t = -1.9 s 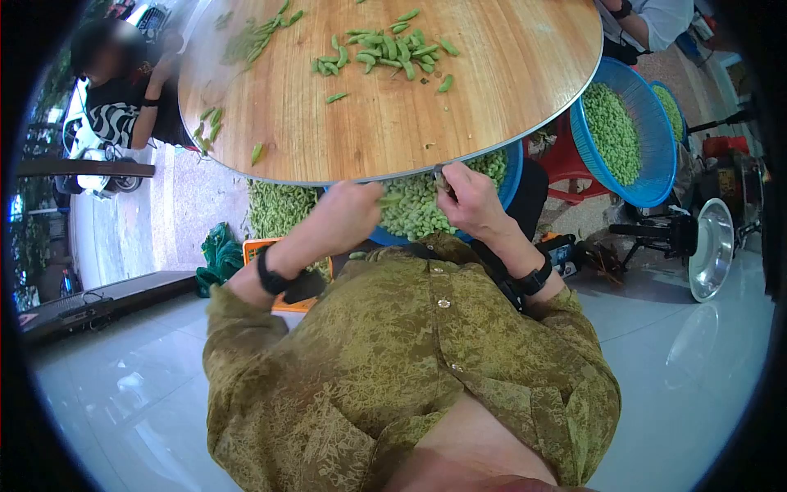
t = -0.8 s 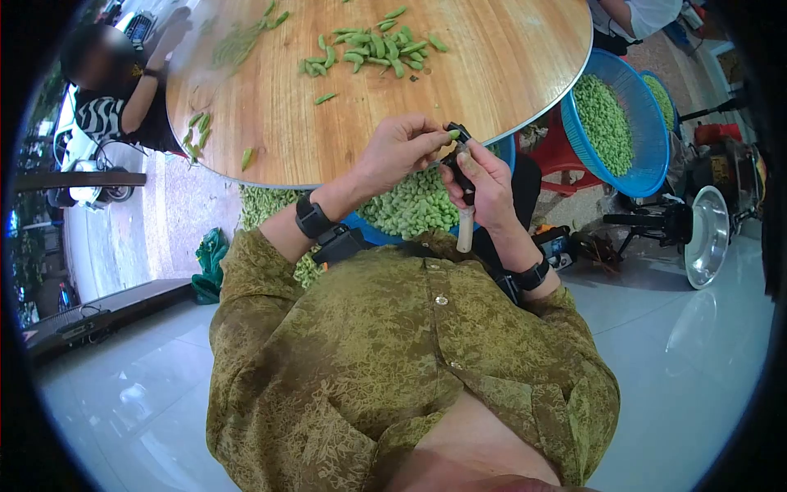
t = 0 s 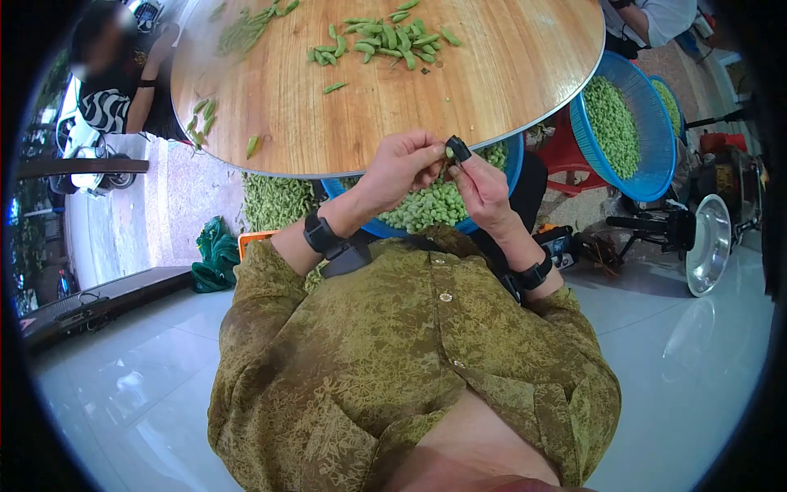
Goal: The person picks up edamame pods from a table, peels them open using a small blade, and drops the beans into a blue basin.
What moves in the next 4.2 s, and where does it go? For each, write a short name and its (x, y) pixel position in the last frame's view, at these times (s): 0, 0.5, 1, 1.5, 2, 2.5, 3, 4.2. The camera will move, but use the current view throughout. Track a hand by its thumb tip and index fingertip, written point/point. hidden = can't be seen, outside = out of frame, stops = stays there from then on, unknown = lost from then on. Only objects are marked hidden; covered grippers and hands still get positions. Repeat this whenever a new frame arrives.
small knife with black-wrapped grip and pale handle: (457, 157) (455, 172) (436, 185) (459, 188) (454, 186) (459, 184) (470, 195) (453, 169)
short green edamame pod: (448, 153) (443, 178) hidden hidden hidden hidden hidden hidden
curved green edamame pod: (341, 46) (341, 46) (341, 46) (381, 78) (433, 126) (439, 131) (442, 144) (436, 167)
left hand: (439, 147)/(443, 156) (436, 175)/(436, 182) (332, 152)/(328, 152) (346, 50)/(339, 42) (421, 136)/(421, 136) (424, 138)/(422, 134) (432, 146)/(426, 148) (426, 178)/(426, 179)
right hand: (455, 166)/(453, 139) (451, 177)/(452, 166) (429, 193)/(440, 187) (446, 179)/(438, 169) (451, 141)/(424, 127) (451, 143)/(429, 132) (464, 147)/(435, 140) (443, 174)/(443, 158)

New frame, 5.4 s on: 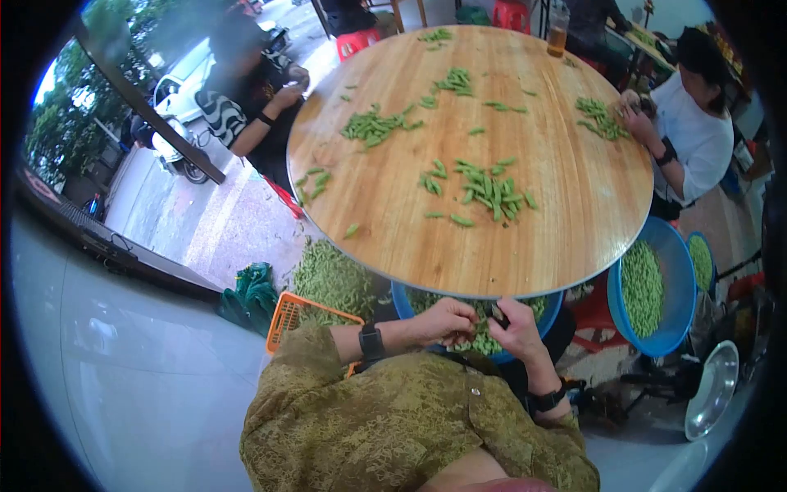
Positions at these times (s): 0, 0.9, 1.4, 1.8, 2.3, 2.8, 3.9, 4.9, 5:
small knife with black-wrapped grip and pale handle: (499, 317) (491, 316) (483, 318) (508, 323) (508, 328) (511, 327) (512, 327) (507, 297) (505, 300)
plump green edamame pod: (461, 221) (461, 221) (461, 221) (498, 271) (501, 282) (504, 286) (512, 279) (492, 287) (491, 291)
left hand: (473, 327)/(475, 331) (467, 322)/(466, 316) (456, 222)/(461, 215) (488, 279)/(487, 274) (495, 291)/(492, 287) (495, 292)/(495, 287) (502, 287)/(502, 282) (481, 292)/(483, 292) (481, 295)/(482, 294)
right hand: (491, 321)/(499, 315) (483, 322)/(492, 317) (475, 324)/(488, 320) (512, 297)/(503, 278) (513, 297)/(497, 280) (513, 297)/(498, 293) (524, 292)/(506, 274) (493, 295)/(500, 281) (491, 297)/(497, 284)

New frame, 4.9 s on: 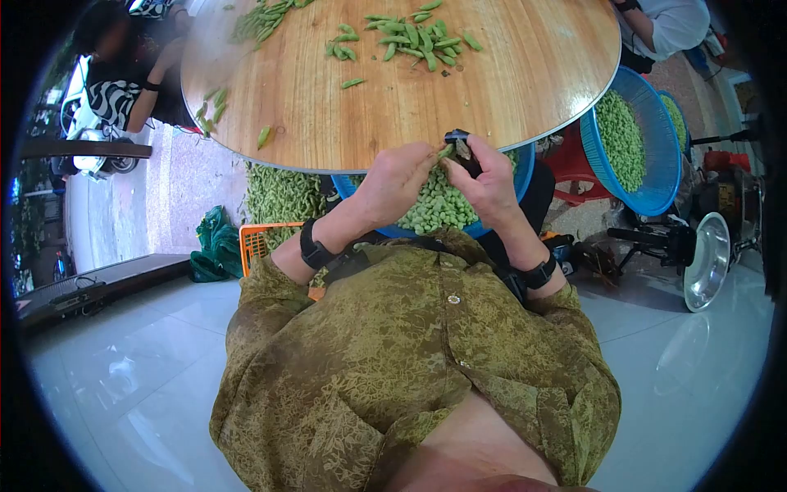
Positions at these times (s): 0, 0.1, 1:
small knife with black-wrapped grip and pale handle: (469, 161) (466, 165) (447, 187)
plump green edamame pod: (445, 151) (445, 157) (438, 185)
left hand: (432, 160)/(435, 160) (434, 165)/(435, 163) (425, 203)/(429, 191)
right hand: (449, 162)/(454, 142) (447, 165)/(451, 146) (448, 194)/(453, 187)

